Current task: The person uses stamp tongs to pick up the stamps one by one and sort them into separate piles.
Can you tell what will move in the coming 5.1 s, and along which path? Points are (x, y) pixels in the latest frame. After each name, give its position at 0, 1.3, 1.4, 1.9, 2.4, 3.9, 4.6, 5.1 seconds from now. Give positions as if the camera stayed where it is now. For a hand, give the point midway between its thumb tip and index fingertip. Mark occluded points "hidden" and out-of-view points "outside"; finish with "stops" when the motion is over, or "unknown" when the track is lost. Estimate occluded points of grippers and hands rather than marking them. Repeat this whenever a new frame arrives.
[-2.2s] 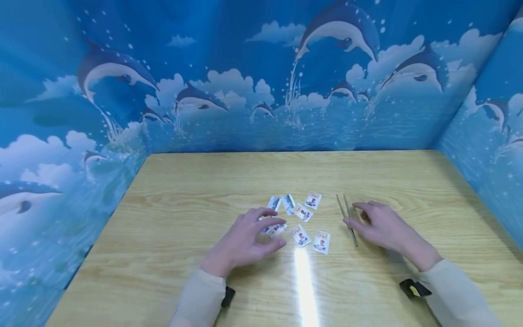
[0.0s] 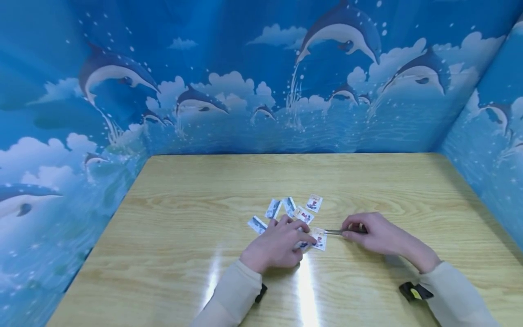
metal stamp tongs: (346, 232) (344, 233) (345, 233) (356, 231) (363, 226) (394, 201) (403, 192) (410, 190)
white stamp with red and blue figure: (319, 239) (319, 240) (319, 240) (327, 235) (333, 228) (363, 192) (375, 181) (382, 178)
left hand: (308, 247) (307, 242) (304, 239) (288, 239) (289, 245) stops
right hand: (342, 234) (343, 236) (344, 236) (354, 234) (361, 230) (393, 203) (402, 193) (406, 189)

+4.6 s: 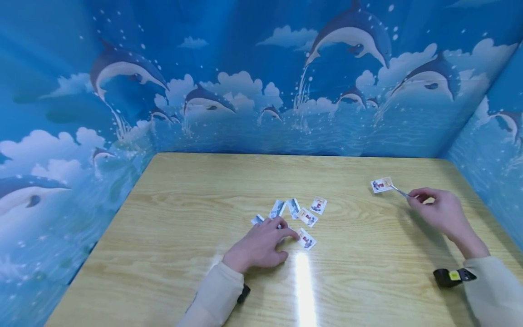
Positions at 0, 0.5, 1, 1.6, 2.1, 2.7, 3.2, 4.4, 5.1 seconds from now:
metal stamp tongs: (409, 196) (416, 195) (415, 190) (410, 184) (410, 184) (405, 181) (391, 186) (355, 229) (342, 242)
white stamp with red and blue figure: (382, 184) (388, 182) (388, 180) (386, 174) stops
right hand: (408, 197) (412, 194) (412, 191) (409, 186) (408, 186) (406, 184) (390, 188) (354, 231) (340, 247)

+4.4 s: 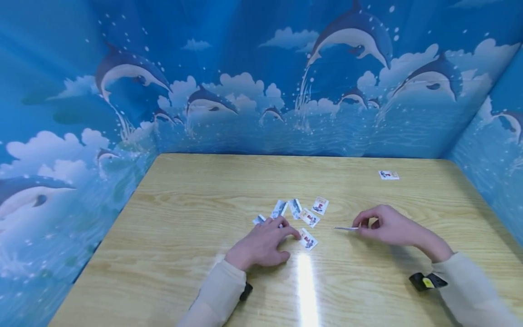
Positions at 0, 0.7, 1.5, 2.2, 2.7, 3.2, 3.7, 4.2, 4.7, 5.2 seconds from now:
metal stamp tongs: (356, 229) (343, 243) (336, 242) (337, 241) (343, 238) (349, 235) (365, 225) (384, 216) (394, 216) (402, 209)
white stamp with red and blue figure: (307, 240) (307, 240) (307, 238) (308, 237) (312, 236) (320, 229) (336, 216) (355, 201) (365, 199) (374, 193)
left hand: (294, 247) (294, 248) (294, 248) (294, 247) (292, 246) (293, 245) (299, 231) (305, 229) (306, 235) (307, 240)
right hand: (355, 231) (341, 247) (334, 246) (336, 245) (340, 244) (348, 240) (364, 228) (383, 218) (391, 217) (399, 211)

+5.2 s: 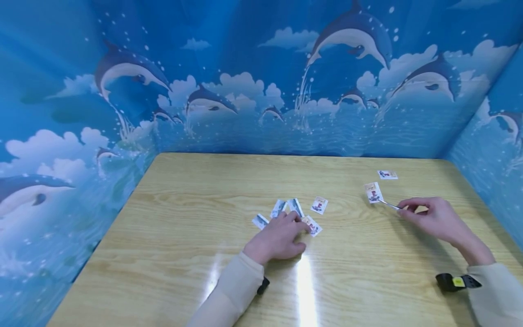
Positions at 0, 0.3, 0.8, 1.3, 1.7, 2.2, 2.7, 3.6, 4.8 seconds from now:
metal stamp tongs: (401, 209) (406, 208) (411, 206) (415, 205) (415, 204) (417, 201) (410, 200) (377, 217) (348, 237)
white stamp with red and blue figure: (373, 193) (380, 191) (387, 190) stops
right hand: (398, 210) (402, 208) (409, 206) (412, 206) (412, 204) (414, 203) (405, 201) (373, 219) (346, 239)

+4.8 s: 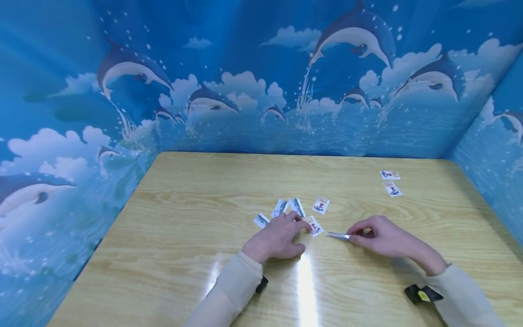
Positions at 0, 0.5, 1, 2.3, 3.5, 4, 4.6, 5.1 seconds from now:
metal stamp tongs: (350, 237) (343, 238) (342, 235) (369, 229) (403, 218) (419, 213) (430, 210) (437, 204)
white stamp with red and blue figure: (313, 226) (313, 226) (313, 226) (338, 215) (372, 198) (390, 191) (403, 187) (411, 182)
left hand: (308, 239) (307, 240) (307, 240) (313, 225) (317, 216) (317, 224) stops
right hand: (348, 239) (341, 239) (340, 238) (367, 231) (402, 219) (418, 213) (429, 210) (436, 204)

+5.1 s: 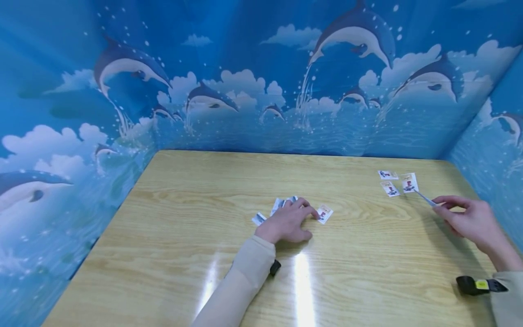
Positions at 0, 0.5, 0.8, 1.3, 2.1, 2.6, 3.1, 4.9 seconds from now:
metal stamp tongs: (435, 204) (434, 203) (435, 203) (435, 202) (434, 199) (405, 204) (389, 207) (348, 209)
right hand: (433, 204) (432, 204) (435, 202) (439, 203) (437, 200) (404, 206) (388, 209) (347, 212)

